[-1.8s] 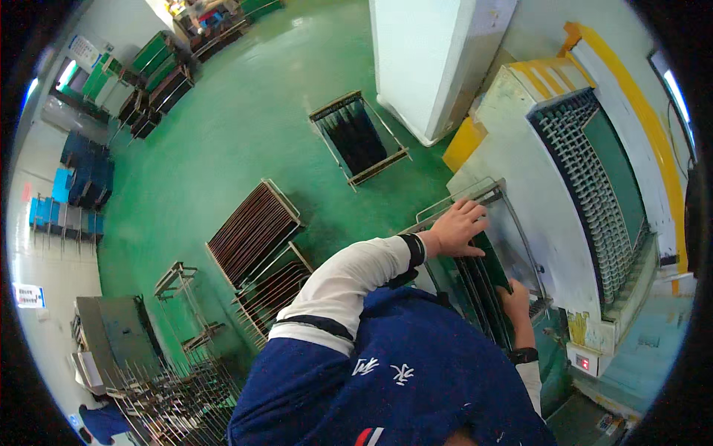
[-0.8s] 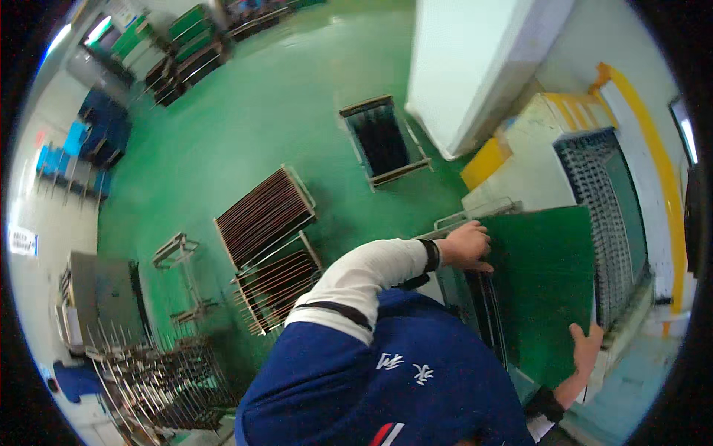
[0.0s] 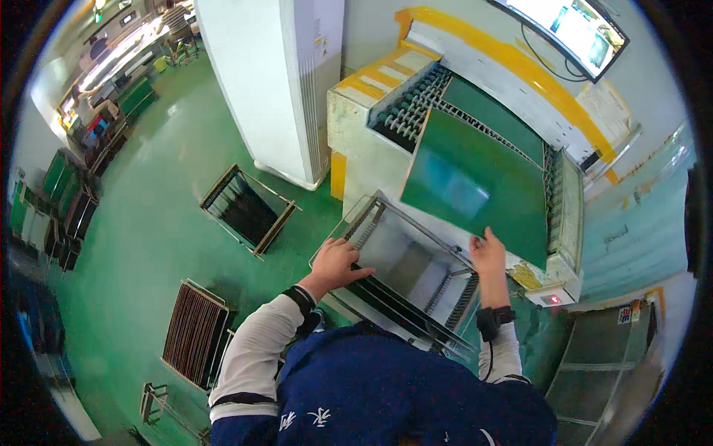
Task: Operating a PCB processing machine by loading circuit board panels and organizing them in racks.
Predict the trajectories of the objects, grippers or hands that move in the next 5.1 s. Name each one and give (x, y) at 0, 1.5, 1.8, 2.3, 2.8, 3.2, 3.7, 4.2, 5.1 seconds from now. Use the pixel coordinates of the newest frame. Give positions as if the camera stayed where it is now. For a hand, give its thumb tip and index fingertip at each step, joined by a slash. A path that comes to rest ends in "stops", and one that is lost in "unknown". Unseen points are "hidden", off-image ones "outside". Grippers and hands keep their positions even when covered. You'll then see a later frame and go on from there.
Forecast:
green circuit board panel: (481, 185) (483, 167) (483, 165) (503, 158) stops
green circuit board panel: (403, 303) (403, 303) (403, 303) (403, 303) (403, 303) (403, 303) (391, 291) stops
right hand: (489, 227)/(487, 226) (470, 208)/(461, 213) (471, 206)/(463, 210) (471, 203)/(462, 206) (405, 277)/(401, 279) (391, 301)/(395, 300) (395, 293)/(402, 297) (388, 299)/(395, 299) (392, 300)/(398, 298)

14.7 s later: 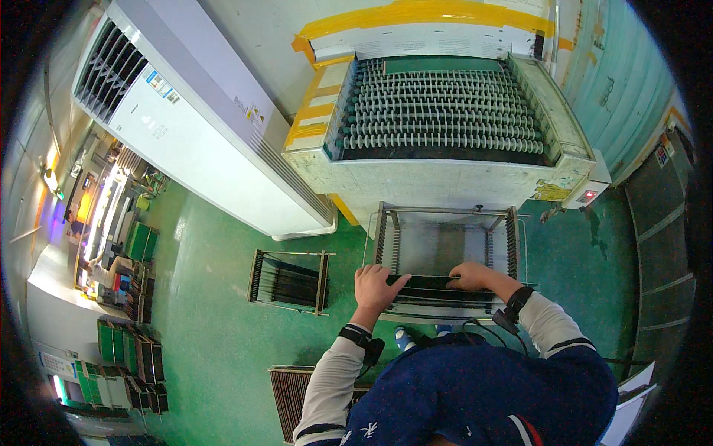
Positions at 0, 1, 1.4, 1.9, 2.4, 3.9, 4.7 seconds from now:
green circuit board panel: (429, 282) (429, 282) (430, 282) (425, 292) (407, 306) (432, 94) (432, 82)
left hand: (407, 277)/(389, 278) (407, 278)/(389, 277) (407, 276)/(388, 277) (407, 281)/(390, 275) (404, 279)/(380, 254) (383, 274)/(376, 282) (382, 277)/(376, 284)
right hand: (447, 288)/(452, 281) (446, 288)/(452, 281) (448, 286)/(451, 278) (450, 288)/(456, 280) (457, 283)/(463, 276) (467, 121)/(463, 126) (446, 116)/(441, 105)

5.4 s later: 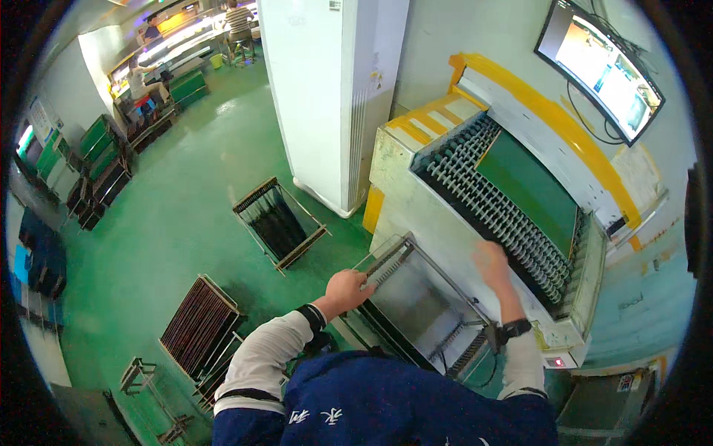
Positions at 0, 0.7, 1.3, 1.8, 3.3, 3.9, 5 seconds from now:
right hand: (473, 257)/(477, 248) (406, 341)/(406, 339) stops

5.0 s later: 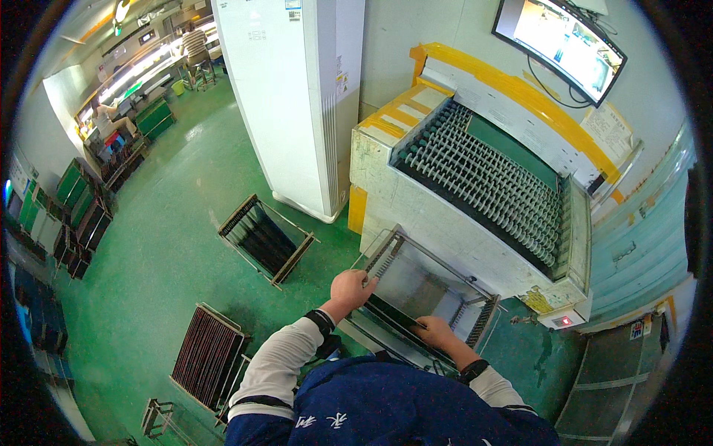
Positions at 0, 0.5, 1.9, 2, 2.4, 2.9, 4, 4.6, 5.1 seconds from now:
green circuit board panel: (397, 317) (397, 317) (395, 314) (398, 317) (397, 318) (419, 312) (499, 187) (497, 176) (498, 172)
left hand: (376, 281)/(362, 286) (376, 281)/(363, 286) (373, 300)/(370, 284) (374, 307)/(372, 295) (383, 320)/(371, 316) (395, 332)/(381, 315) stops
right hand: (412, 329)/(415, 326) (412, 328)/(416, 327) (414, 329)/(415, 324) (415, 329)/(417, 324) (416, 330)/(421, 328) (447, 324)/(459, 320) (520, 222)/(517, 222) (492, 206)/(494, 204) (486, 207)/(490, 195)

